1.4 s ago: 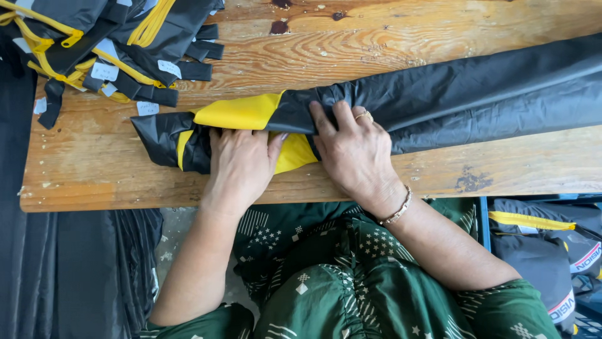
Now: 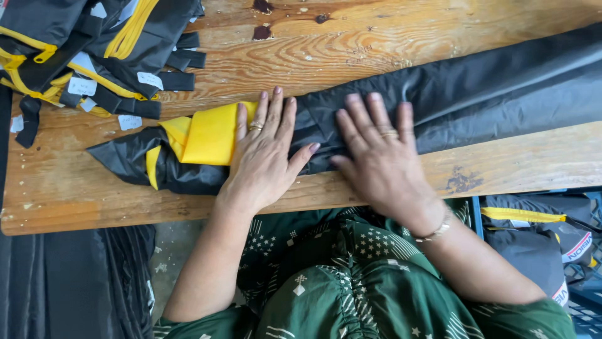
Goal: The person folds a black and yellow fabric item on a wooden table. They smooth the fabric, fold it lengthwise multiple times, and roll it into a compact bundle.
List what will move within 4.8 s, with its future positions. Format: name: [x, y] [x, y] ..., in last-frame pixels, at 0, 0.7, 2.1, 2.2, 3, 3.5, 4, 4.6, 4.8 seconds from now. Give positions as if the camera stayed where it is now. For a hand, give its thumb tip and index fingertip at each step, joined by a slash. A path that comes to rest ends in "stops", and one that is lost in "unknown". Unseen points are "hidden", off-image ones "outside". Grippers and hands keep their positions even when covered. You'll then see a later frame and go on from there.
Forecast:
black and yellow folded fabric: [409, 108] [395, 111] [383, 118] [381, 117] [371, 119] [376, 125] [375, 126] [380, 126] [373, 134]
left hand: [315, 147]/[293, 97] [335, 121]/[349, 100] [320, 148]/[332, 134] [322, 148]/[329, 140] [323, 160]/[313, 144] [313, 157]/[300, 130] [277, 159]/[266, 151] [332, 128]/[311, 83] [319, 144]/[299, 97]
right hand: [332, 161]/[339, 112] [422, 131]/[430, 96] [420, 118]/[452, 131] [416, 123]/[445, 124] [348, 139]/[341, 101] [349, 155]/[344, 118] [350, 159]/[344, 120] [349, 159]/[344, 121] [340, 177]/[339, 140]

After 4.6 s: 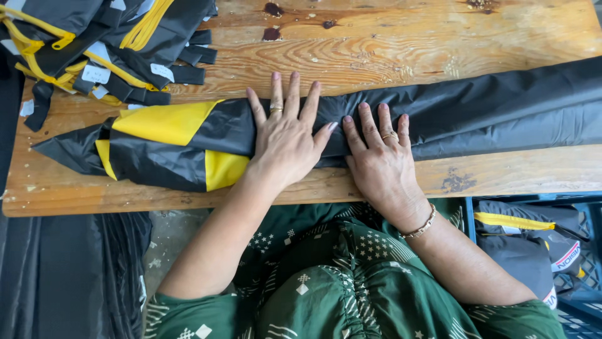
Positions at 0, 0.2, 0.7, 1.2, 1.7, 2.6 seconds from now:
black and yellow folded fabric: [381, 125] [374, 132] [352, 151] [326, 161] [267, 167] [268, 163]
left hand: [335, 125]/[317, 81] [322, 140]/[305, 93] [336, 160]/[304, 112] [339, 168]/[331, 122] [348, 137]/[326, 95] [343, 152]/[357, 119]
right hand: [349, 157]/[346, 119] [341, 171]/[341, 135] [356, 194]/[362, 153] [399, 169]/[402, 138] [341, 170]/[341, 138] [384, 111]/[406, 126]

